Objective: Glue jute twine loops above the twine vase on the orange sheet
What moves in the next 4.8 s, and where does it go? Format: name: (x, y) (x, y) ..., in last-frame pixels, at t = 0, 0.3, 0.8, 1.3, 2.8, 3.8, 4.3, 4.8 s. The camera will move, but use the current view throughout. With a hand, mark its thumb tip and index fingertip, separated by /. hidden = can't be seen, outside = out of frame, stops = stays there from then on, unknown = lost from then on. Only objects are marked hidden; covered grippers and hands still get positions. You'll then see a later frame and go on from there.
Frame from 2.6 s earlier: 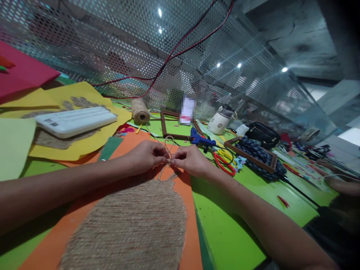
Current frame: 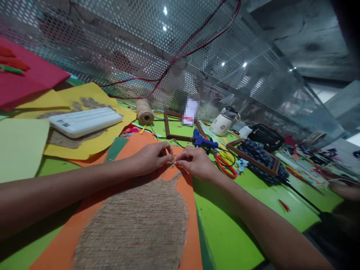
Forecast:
right hand: (177, 163)/(174, 163) (174, 164)/(172, 166) (176, 165)/(175, 166) (178, 168)/(173, 174) (180, 164)/(177, 166) (177, 172)/(174, 174) (180, 164)/(174, 168) (179, 162)/(176, 161)

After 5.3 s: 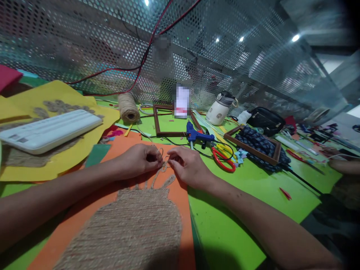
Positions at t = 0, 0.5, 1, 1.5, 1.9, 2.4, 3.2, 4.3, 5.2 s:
short piece of jute twine: (164, 161) (165, 160) (165, 162) (161, 167) (162, 170) (165, 168) stops
left hand: (163, 163)/(158, 167) (164, 163)/(155, 169) (162, 162)/(159, 165) (147, 171)/(148, 176) (159, 174)/(158, 179) (160, 179)/(163, 184) (158, 177)/(161, 178) (160, 177)/(163, 177) (161, 178)/(161, 177)
right hand: (171, 161)/(167, 158) (171, 160)/(164, 161) (169, 161)/(163, 160) (170, 160)/(163, 158) (171, 160)/(163, 157) (171, 160)/(163, 156) (168, 162)/(160, 158) (168, 162)/(161, 163) (166, 164)/(160, 165)

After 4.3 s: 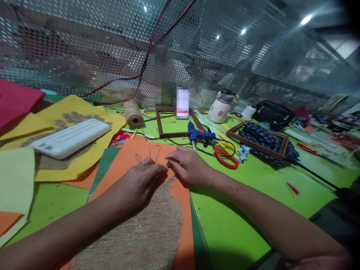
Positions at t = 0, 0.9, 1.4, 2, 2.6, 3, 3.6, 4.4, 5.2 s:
left hand: (164, 175)/(166, 175) (164, 176)/(165, 176) (164, 177)/(165, 179) (161, 170)/(160, 177) (138, 162)/(143, 156) (158, 167)/(162, 171) (162, 166)/(166, 168) (169, 167)/(166, 173) (165, 164)/(168, 167)
right hand: (170, 161)/(164, 162) (169, 163)/(164, 164) (168, 164)/(164, 165) (172, 167)/(168, 170) (169, 164)/(166, 166) (172, 166)/(172, 169) (176, 161)/(175, 167) (176, 164)/(178, 168) (173, 167)/(180, 170)

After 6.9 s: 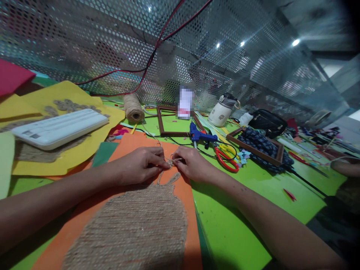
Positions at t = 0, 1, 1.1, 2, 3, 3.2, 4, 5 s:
left hand: (165, 166)/(171, 171) (163, 168)/(170, 171) (164, 168)/(171, 170) (167, 169)/(172, 171) (167, 168)/(165, 175) (167, 169)/(162, 178) (167, 169)/(172, 171) (154, 148)/(148, 150)
right hand: (176, 160)/(173, 165) (175, 160)/(172, 163) (175, 160)/(172, 163) (174, 160)/(170, 163) (173, 160)/(171, 163) (173, 160)/(170, 163) (171, 159)/(171, 160) (182, 145)/(185, 139)

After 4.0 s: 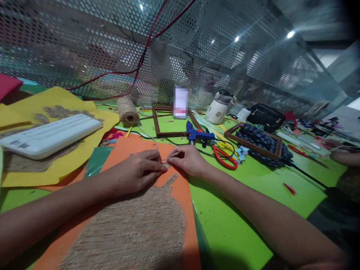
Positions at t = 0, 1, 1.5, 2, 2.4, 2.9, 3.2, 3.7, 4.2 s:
short piece of jute twine: (166, 164) (168, 157) (170, 155) (168, 155) (170, 162) (175, 157) (171, 159) (169, 158) (167, 158)
red-handled scissors: (222, 156) (222, 156) (222, 156) (222, 156) (222, 156) (222, 156) (222, 156) (221, 154) (235, 145)
left hand: (164, 171)/(169, 173) (149, 150)/(142, 153) (160, 147)/(155, 147) unknown
right hand: (168, 161)/(167, 161) (178, 145)/(181, 139) (174, 142)/(183, 146) (179, 140)/(180, 144) (181, 139)/(182, 142) (218, 144)/(221, 149) (237, 152)/(233, 153) (222, 153)/(217, 142) (234, 147)/(226, 136)

